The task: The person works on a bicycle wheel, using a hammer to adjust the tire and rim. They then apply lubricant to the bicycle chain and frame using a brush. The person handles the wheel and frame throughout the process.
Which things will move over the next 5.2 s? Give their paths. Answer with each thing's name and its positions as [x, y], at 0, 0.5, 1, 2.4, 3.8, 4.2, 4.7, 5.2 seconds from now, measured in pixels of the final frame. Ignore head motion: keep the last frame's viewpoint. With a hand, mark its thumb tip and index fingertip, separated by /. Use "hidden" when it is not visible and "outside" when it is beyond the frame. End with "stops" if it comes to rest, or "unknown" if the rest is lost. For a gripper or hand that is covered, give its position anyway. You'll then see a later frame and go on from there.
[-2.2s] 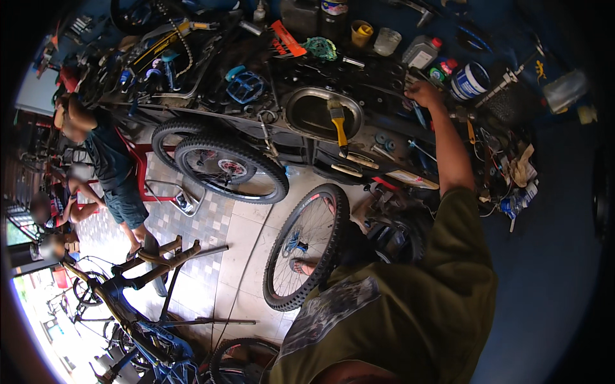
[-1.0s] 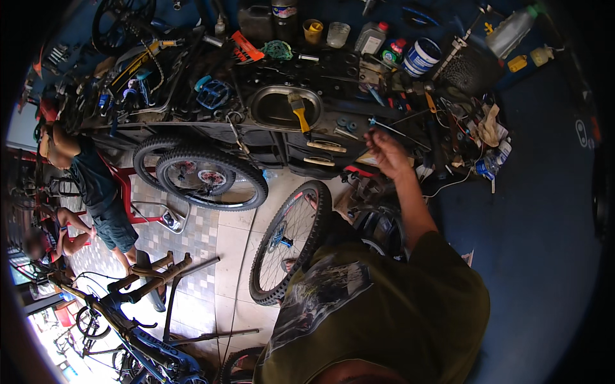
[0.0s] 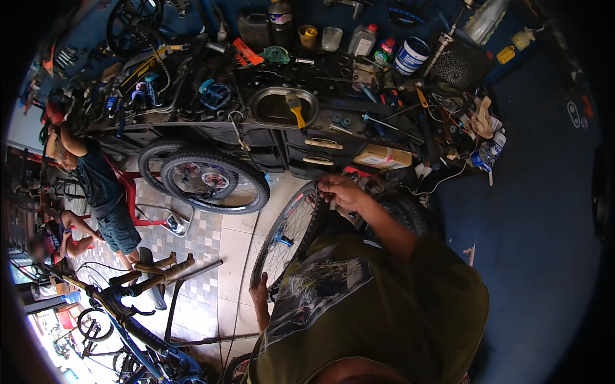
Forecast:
knobby bicycle wheel with blue hub: [288, 241] [289, 241] [288, 242] [287, 243] [286, 242] [286, 243] [290, 245] [300, 251]
small black hub end cap: [319, 184] [315, 185] [314, 186] [308, 189] [296, 194] [296, 197] [279, 220] [279, 231]
left hand: [263, 275]/[261, 281] [266, 274]/[264, 279] [268, 274]/[266, 277] [268, 274]/[266, 278] [268, 272]/[267, 276] [269, 273]/[267, 277] [280, 264]/[283, 274] [317, 269]/[313, 276]
right hand: [320, 185]/[315, 183] [317, 186]/[312, 184] [317, 188]/[311, 183] [314, 187]/[310, 190] [301, 190]/[298, 194] [301, 193]/[297, 196] [282, 219]/[279, 219] [280, 233]/[278, 230]

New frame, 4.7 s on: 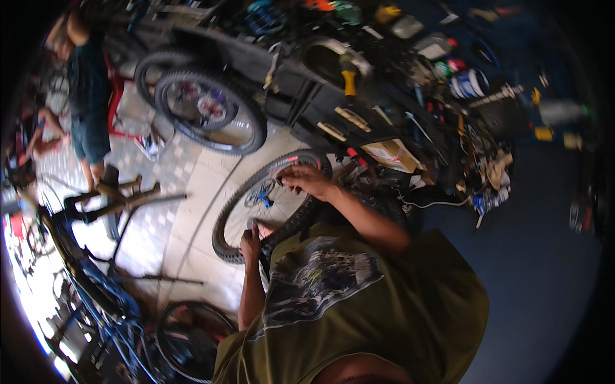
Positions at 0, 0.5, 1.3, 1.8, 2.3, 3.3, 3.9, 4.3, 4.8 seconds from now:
hammer with long black handle: hidden hidden hidden hidden hidden [459, 137] [344, 137] [254, 180] [257, 187]
small black hub end cap: [280, 180] [262, 186] [267, 203] [268, 203] [263, 200] hidden hidden hidden hidden
left hand: [255, 223]/[254, 233] [291, 241]/[284, 245] [290, 243]/[285, 247] [292, 244]/[287, 248] [289, 243]/[284, 247] [272, 230]/[267, 237] [279, 232]/[272, 234] [283, 237]/[278, 241] [284, 238]/[281, 242]
right hand: [285, 180]/[279, 178] [263, 188]/[262, 184] [271, 203]/[269, 203] [272, 204]/[271, 203] [265, 195]/[265, 188] [458, 148]/[470, 145] [382, 156]/[381, 143] [255, 181]/[262, 178] [257, 186]/[264, 181]

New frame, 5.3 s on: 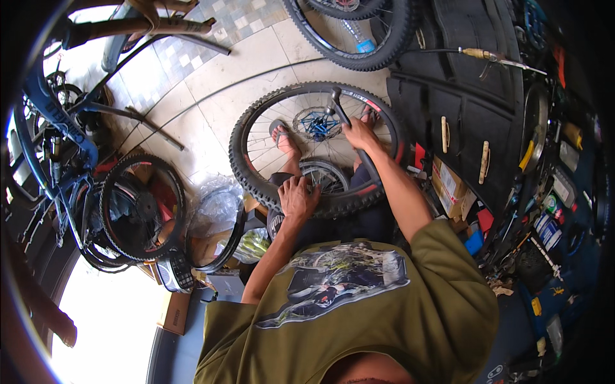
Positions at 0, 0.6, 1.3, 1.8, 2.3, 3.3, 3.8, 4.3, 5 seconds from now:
knobby bicycle wheel with blue hub: [318, 146] [319, 148] [320, 149] [319, 147] [317, 148] [337, 141] [293, 153] [297, 159] [285, 154]
hammer with long black handle: [351, 132] [420, 207] [412, 210] [414, 212] [415, 214] [484, 253] [395, 190] [311, 89] [401, 105]
left hand: [315, 184]/[307, 181] [322, 124]/[324, 122] [322, 125]/[318, 124] [324, 124]/[319, 122] [320, 123]/[318, 121] [338, 191]/[351, 159] [268, 196]/[273, 159] [305, 210]/[317, 192] [260, 203]/[261, 178]
right hand: [343, 124]/[348, 126] [418, 207]/[417, 209] [409, 212]/[410, 211] [411, 216]/[415, 213] [411, 221]/[415, 213] [474, 252]/[482, 247] [392, 203]/[395, 187] [304, 86]/[311, 87] [391, 95]/[388, 94]

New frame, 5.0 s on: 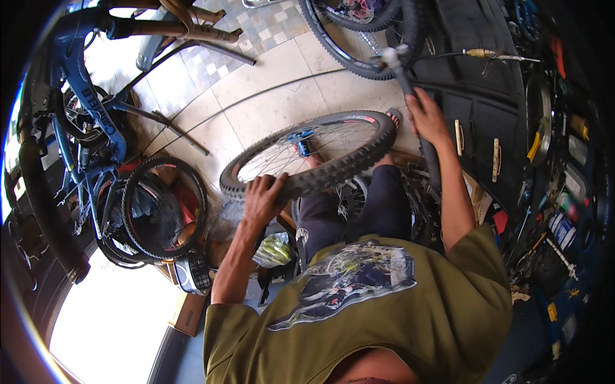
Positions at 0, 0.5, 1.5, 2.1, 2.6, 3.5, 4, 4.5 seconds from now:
knobby bicycle wheel with blue hub: [309, 154] [275, 110] [288, 111] [331, 124] [343, 125] [346, 129] [359, 128] [349, 129]
hammer with long black handle: [415, 108] [398, 152] [372, 137] [498, 274] [537, 236] hidden hidden hidden
left hand: [284, 200]/[286, 174] [261, 128]/[229, 111] [280, 129]/[246, 126] [317, 120]/[286, 107] [350, 151]/[311, 128] [318, 134]/[318, 129] [320, 128]/[320, 133] [318, 128]/[320, 130]
right hand: [406, 98]/[403, 97] [396, 143]/[393, 143] [365, 126]/[364, 129] [496, 271]/[504, 272] [532, 236]/[541, 235] [348, 127]/[347, 122] [350, 133]/[346, 129] [349, 130]/[345, 128]

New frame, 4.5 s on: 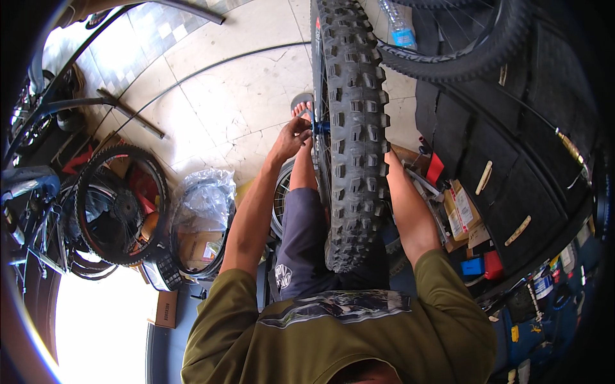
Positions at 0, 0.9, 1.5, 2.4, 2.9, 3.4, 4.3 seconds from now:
knobby bicycle wheel with blue hub: [350, 130] [336, 130] [331, 128] [342, 148] [206, 233] [174, 274] [192, 255]
left hand: [310, 127]/[311, 128] [311, 129]/[310, 127] [311, 126]/[310, 126] [355, 191]/[304, 149] [232, 249]/[181, 228] [170, 273]/[158, 281] [199, 273]/[196, 279]
right hand: [348, 128]/[343, 124] [349, 126]/[347, 128] [345, 124]/[344, 121] [420, 167]/[421, 159] [429, 170]/[429, 165] [343, 146]/[344, 133] [323, 195]/[325, 180]

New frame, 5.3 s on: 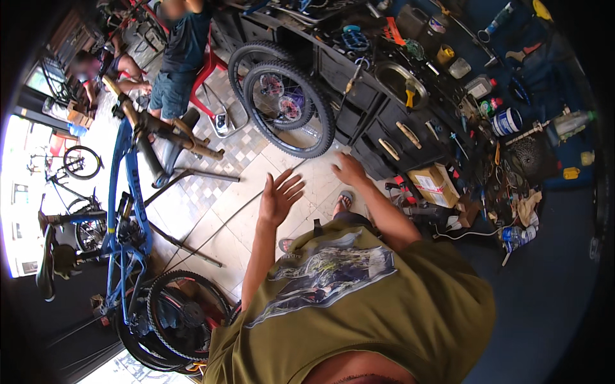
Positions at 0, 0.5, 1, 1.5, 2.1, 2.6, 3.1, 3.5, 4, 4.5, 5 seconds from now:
left hand: [267, 173]/[291, 171] [305, 250]/[290, 245] [293, 98]/[308, 111] [376, 69]/[377, 89] [380, 37]/[415, 51] [353, 43]/[344, 28] [381, 39]/[385, 41] [399, 86]/[399, 81] [396, 114]/[396, 107] [362, 105]/[362, 99] [361, 105]/[361, 99]
right hand: [331, 163]/[336, 154] [389, 199]/[392, 199] [384, 157]/[385, 158] [451, 113]/[449, 120] [405, 77]/[409, 52] [497, 104]/[506, 95] [513, 149]/[518, 142] [463, 168]/[480, 168] [459, 177]/[478, 172] [478, 186]/[493, 181] [481, 186]/[495, 183]

